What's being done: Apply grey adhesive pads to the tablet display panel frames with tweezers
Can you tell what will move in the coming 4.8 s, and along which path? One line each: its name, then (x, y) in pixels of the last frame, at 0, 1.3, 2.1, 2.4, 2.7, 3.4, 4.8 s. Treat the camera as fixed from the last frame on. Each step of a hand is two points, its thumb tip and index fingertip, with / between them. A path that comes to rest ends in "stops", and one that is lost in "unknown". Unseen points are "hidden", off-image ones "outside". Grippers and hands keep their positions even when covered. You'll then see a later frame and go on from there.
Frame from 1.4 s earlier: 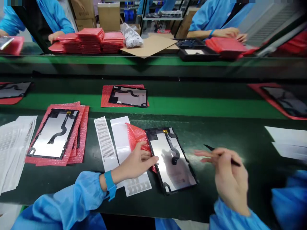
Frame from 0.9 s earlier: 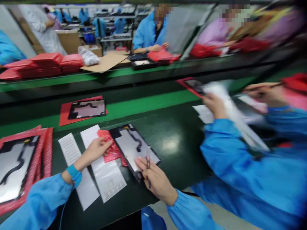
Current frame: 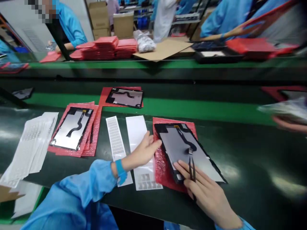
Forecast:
black tweezers: (192, 174) (164, 169) (164, 167) (162, 167) (167, 162) (178, 130) (180, 128)
tablet display panel: (188, 153) (179, 149) stops
wide white sheet of grey pads: (142, 153) (136, 145) (134, 145) (134, 145) (136, 143) (135, 146) (135, 146)
grey adhesive pad: hidden hidden hidden hidden (151, 168) (163, 135) (162, 131)
right hand: (187, 182)/(188, 189) (161, 170)/(162, 166) (161, 168)/(161, 165) (159, 167)/(160, 166) (166, 159)/(167, 158) (175, 129)/(182, 125) (181, 126)/(187, 121)

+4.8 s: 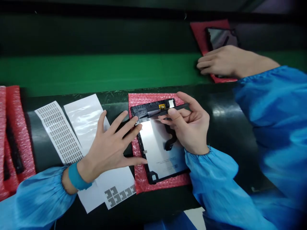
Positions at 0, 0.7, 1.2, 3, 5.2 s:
black tweezers: (164, 112) (81, 177) (89, 169) (163, 118) outside
narrow sheet of small grey pads: (68, 153) (73, 161) (75, 164) (68, 157) (68, 157)
left hand: (148, 164)/(143, 129) (74, 189)/(73, 174) (78, 186)/(74, 178) (140, 150)/(142, 132) unknown
right hand: (166, 110)/(173, 96) (77, 186)/(83, 173) (85, 172)/(90, 162) (156, 122)/(160, 116) outside

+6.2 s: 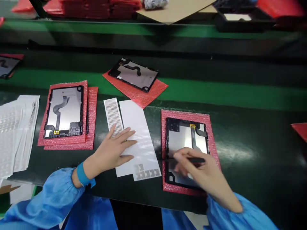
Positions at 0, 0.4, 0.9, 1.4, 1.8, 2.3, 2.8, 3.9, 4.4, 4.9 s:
black tweezers: (185, 160) (165, 167) (166, 168) (166, 168) (167, 167) (168, 168) (182, 160) (198, 128) stops
grey adhesive pad: hidden hidden hidden hidden hidden (145, 169) (162, 165) (173, 133) (172, 133) (173, 131)
left hand: (136, 159)/(139, 145) (146, 169)/(144, 160) (146, 166)/(144, 164) (145, 165)/(144, 164) (146, 166)/(144, 163) (147, 169)/(143, 162) (150, 180)/(147, 160) (175, 143)/(173, 139) (173, 144)/(173, 134) (174, 151)/(176, 131)
right hand: (182, 154)/(178, 160) (163, 168)/(160, 164) (164, 168)/(161, 165) (163, 168)/(161, 165) (164, 168)/(162, 164) (163, 168)/(162, 165) (182, 157)/(179, 155) (197, 126)/(205, 125) stops

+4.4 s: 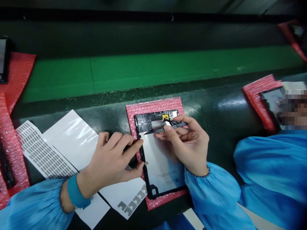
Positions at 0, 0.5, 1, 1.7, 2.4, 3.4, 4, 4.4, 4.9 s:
black tweezers: (166, 128) (166, 128) (168, 160) (84, 173) (163, 131) (165, 132) (164, 132) (165, 129) hidden
tablet display panel: (161, 154) (161, 154) (161, 154) (161, 154) (161, 154) (161, 154) (161, 154) (161, 154) (138, 123)
red bubble wrap pouch: (159, 153) (159, 153) (159, 153) (159, 153) (159, 153) (159, 153) (159, 153) (159, 153) (134, 124)
narrow sheet of small grey pads: (58, 167) (58, 167) (58, 167) (65, 179) (64, 180) (65, 176) stops
left hand: (142, 159)/(141, 143) (146, 167)/(144, 137) (104, 190)/(110, 165) (73, 187)/(72, 181) (87, 187)/(89, 176) (149, 168)/(145, 150) (148, 168)/(142, 144) (150, 169)/(142, 142) (149, 177)/(138, 144)
right hand: (164, 127)/(172, 120) (165, 127)/(173, 119) (158, 164)/(158, 150) (79, 180)/(82, 170) (156, 135)/(157, 128) (161, 132)/(162, 130) (161, 132)/(161, 130) (163, 128)/(163, 125) unknown

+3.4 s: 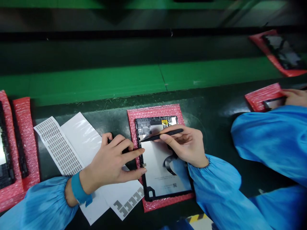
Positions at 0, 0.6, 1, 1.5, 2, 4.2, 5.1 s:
black tweezers: (162, 135) (161, 135) (162, 133) hidden hidden outside (121, 190)
tablet display panel: (163, 158) (163, 158) (163, 158) (139, 126) (110, 87) (7, 73) (7, 73)
tablet display panel: (5, 147) (5, 147) (5, 147) (5, 147) (14, 147) (262, 151) (147, 150)
red bubble wrap pouch: (161, 158) (161, 158) (161, 158) (134, 129) (105, 98) (17, 82) (17, 82)
red bubble wrap pouch: (10, 153) (10, 153) (10, 153) (10, 153) (18, 150) (205, 155) (146, 150)
wide white sheet of grey pads: (103, 165) (103, 165) (103, 165) (103, 165) (103, 165) (103, 156) (88, 150)
left hand: (146, 168)/(143, 151) (145, 168)/(141, 146) (147, 170)/(141, 144) (146, 177)/(137, 146) outside (112, 175)/(110, 149) (102, 193)/(102, 184)

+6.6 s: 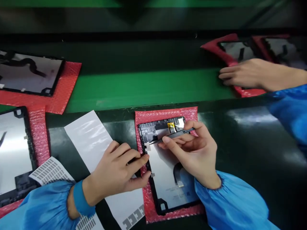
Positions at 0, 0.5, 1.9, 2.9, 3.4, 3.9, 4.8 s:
black tweezers: (173, 136) (171, 134) (183, 133) (111, 206) (170, 145) (172, 145) (175, 143)
narrow sheet of small grey pads: (65, 195) (65, 195) (65, 195) (87, 210) (76, 209) stops
left hand: (148, 171)/(148, 159) (148, 170)/(148, 158) (149, 195)/(156, 153) (100, 216)/(98, 211) (144, 195)/(143, 181) (150, 177)/(150, 161) (153, 181)/(145, 152)
right hand: (164, 139)/(183, 131) (162, 137)/(180, 129) (174, 136)/(178, 129) (101, 217)/(106, 204) (161, 149)/(165, 141) (161, 149)/(165, 145) (164, 145)/(167, 140)

